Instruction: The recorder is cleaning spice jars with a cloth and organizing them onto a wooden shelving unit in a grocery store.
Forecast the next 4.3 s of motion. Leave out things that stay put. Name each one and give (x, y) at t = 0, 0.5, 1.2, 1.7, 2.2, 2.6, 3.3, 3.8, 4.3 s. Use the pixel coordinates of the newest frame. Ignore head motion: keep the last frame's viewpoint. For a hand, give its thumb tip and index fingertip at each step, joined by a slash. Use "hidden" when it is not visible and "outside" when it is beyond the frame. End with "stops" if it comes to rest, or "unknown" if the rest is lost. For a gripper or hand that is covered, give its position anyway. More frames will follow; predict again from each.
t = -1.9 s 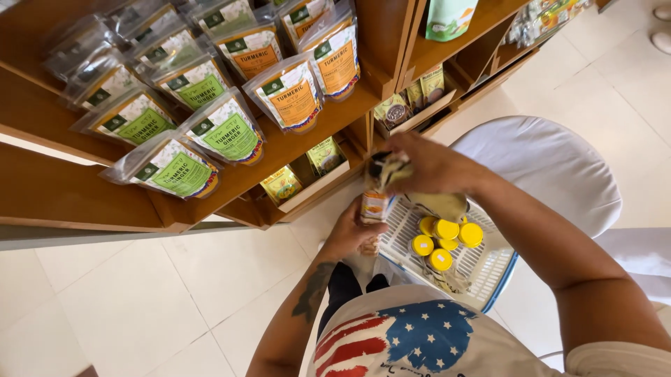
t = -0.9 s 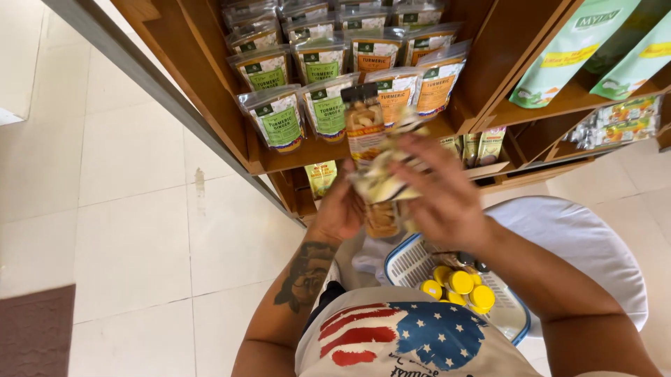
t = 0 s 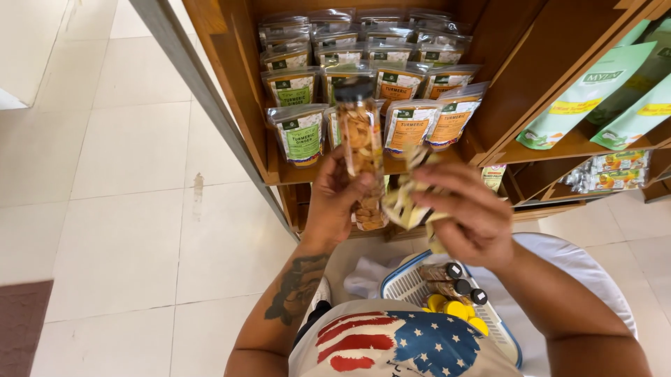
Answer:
pale yellow cloth with dark stripes: (411, 201) (429, 182) (462, 193) (639, 99) outside outside outside (660, 120) (455, 264)
tall fried garlic jar with black lid: (362, 154) (384, 146) (424, 103) hidden hidden outside outside outside hidden
left hand: (372, 178)/(353, 142) (400, 187)/(366, 148) (406, 170)/(411, 110) (620, 55)/outside outside outside outside outside (452, 249)/(458, 226)
right hand: (435, 207)/(411, 198) (454, 184)/(430, 167) (420, 222)/(467, 100) (546, 94)/outside unknown

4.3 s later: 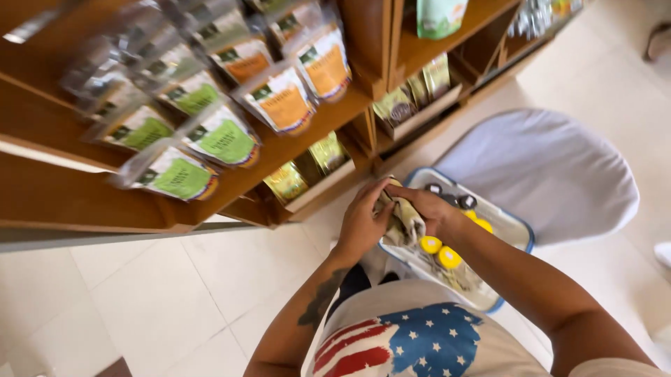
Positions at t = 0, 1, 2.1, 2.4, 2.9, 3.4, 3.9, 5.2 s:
pale yellow cloth with dark stripes: (404, 218) hidden (439, 130) (365, 222) (354, 165) (366, 164) (362, 216) hidden
tall fried garlic jar with black lid: (431, 191) (438, 195) (378, 187) (359, 159) (353, 193) (336, 187) (319, 170) hidden
left hand: (393, 206)/(389, 179) (406, 220)/(403, 207) (369, 187)/(384, 183) (335, 174)/(358, 170) (327, 198)/(347, 160) (300, 189)/(338, 169) (308, 181)/(288, 147) unknown
right hand: (386, 187)/(387, 200) (440, 194)/(439, 184) (435, 104)/(434, 96) (372, 243)/(352, 227) (353, 185)/(356, 138) (371, 167)/(360, 135) (345, 225)/(333, 187) unknown

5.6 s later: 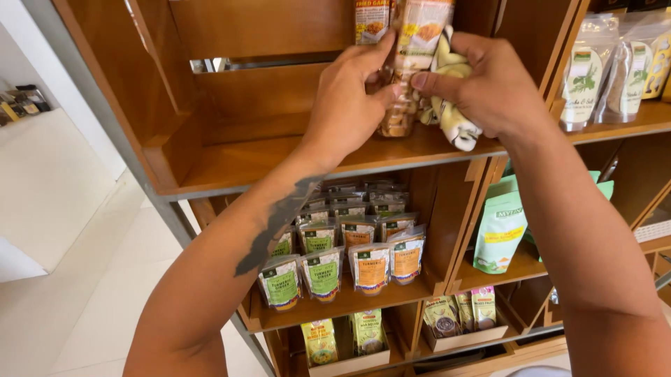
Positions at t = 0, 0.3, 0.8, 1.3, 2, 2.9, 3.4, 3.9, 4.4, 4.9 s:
pale yellow cloth with dark stripes: (451, 99) (436, 107) (423, 109) (458, 170) outside outside outside (404, 376) outside (370, 321)
tall fried garlic jar with black lid: (415, 52) (403, 55) (400, 52) (402, 68) stops
tall fried garlic jar with black lid: outside outside outside outside outside outside outside (413, 345) (384, 315) (377, 329)
left hand: (391, 94)/(390, 33) (389, 113)/(380, 61) (401, 127)/(378, 72) (434, 194)/(438, 116) outside outside outside (400, 349)/(418, 369) (379, 313)/(379, 299) (353, 332)/(371, 323)
right hand: (419, 84)/(422, 62) (416, 94)/(416, 81) (409, 95)/(416, 65) (450, 164)/(453, 114) outside outside outside/(457, 372) outside outside (396, 323)/(372, 314)

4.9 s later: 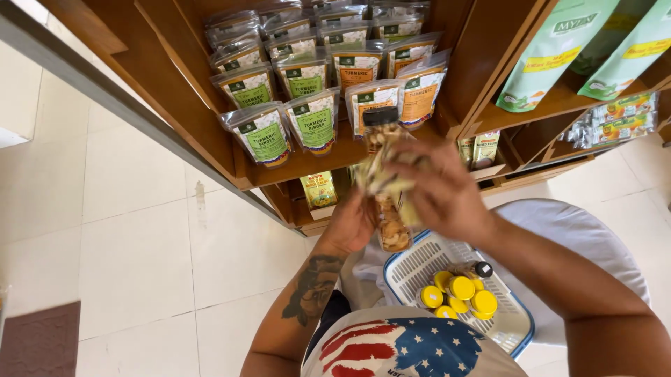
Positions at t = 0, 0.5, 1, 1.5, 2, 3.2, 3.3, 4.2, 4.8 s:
pale yellow cloth with dark stripes: (384, 176) (366, 162) (434, 156) (406, 231) (454, 162) outside outside outside (444, 226)
tall fried garlic jar with black lid: (389, 183) (382, 197) (362, 184) (349, 179) (432, 73) outside outside outside hidden
left hand: (360, 186)/(379, 175) (354, 179)/(378, 175) (343, 177)/(367, 163) (336, 177)/(347, 152) (446, 145)/(406, 42) outside outside outside (425, 241)/(430, 231)
right hand: (416, 178)/(388, 169) (383, 170)/(365, 163) (441, 147)/(434, 126) (392, 231)/(383, 206) (404, 172)/(460, 90) outside outside outside (441, 239)/(447, 214)

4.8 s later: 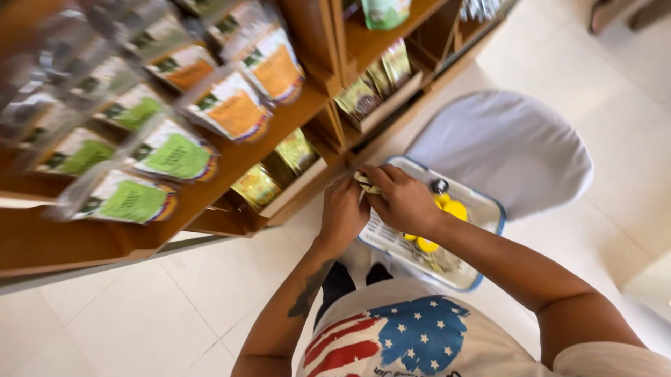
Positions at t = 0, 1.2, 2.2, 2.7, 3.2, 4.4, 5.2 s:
pale yellow cloth with dark stripes: (368, 184) hidden (353, 234) (335, 216) (294, 198) (309, 254) hidden
tall fried garlic jar with black lid: (437, 187) (434, 176) (344, 146) (327, 157) (292, 156) (249, 169) hidden
left hand: (364, 199)/(364, 186) (403, 196)/(404, 177) (325, 151)/(346, 138) (317, 178)/(333, 151) (274, 169)/(295, 145) (236, 178)/(239, 141) unknown
right hand: (371, 198)/(366, 171) (431, 187)/(434, 169) (372, 249)/(352, 236) (339, 184)/(326, 160) (314, 222)/(296, 200) (312, 253)/(291, 245) unknown

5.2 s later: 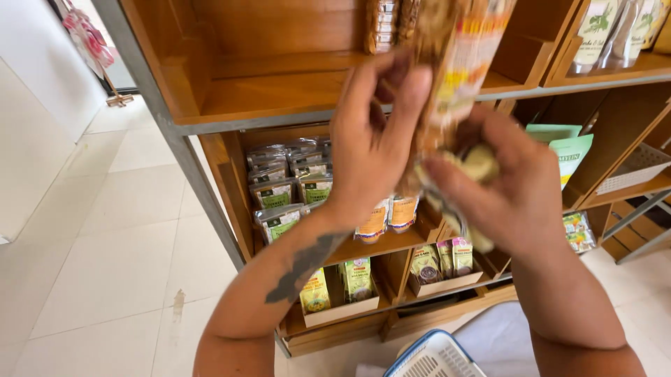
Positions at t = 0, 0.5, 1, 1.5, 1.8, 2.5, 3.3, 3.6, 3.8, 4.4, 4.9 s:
pale yellow cloth with dark stripes: (461, 188) (438, 58) (434, 53) (450, 49) (490, 66) (467, 313) outside outside outside (487, 347) (486, 315)
tall fried garlic jar with black lid: (456, 73) outside outside outside outside hidden hidden hidden hidden hidden hidden
small jar with yellow lid: hidden hidden hidden hidden hidden hidden (475, 361) (465, 366) (459, 370) (474, 355) (473, 331)
left hand: (425, 87)/(416, 55) outside (388, 21)/outside (391, 35)/outside (445, 54)/outside (453, 307)/(457, 291) outside/(476, 358) outside/(481, 369) outside/(480, 375) outside/(479, 348) (475, 352)/(474, 315)
right hand: (430, 169)/(437, 129) (414, 15)/outside (413, 10)/(431, 6) (437, 13)/(456, 15) (484, 13)/(489, 18) (464, 292)/(462, 294) outside outside outside (482, 354)/(485, 345) (490, 329)/(489, 319)

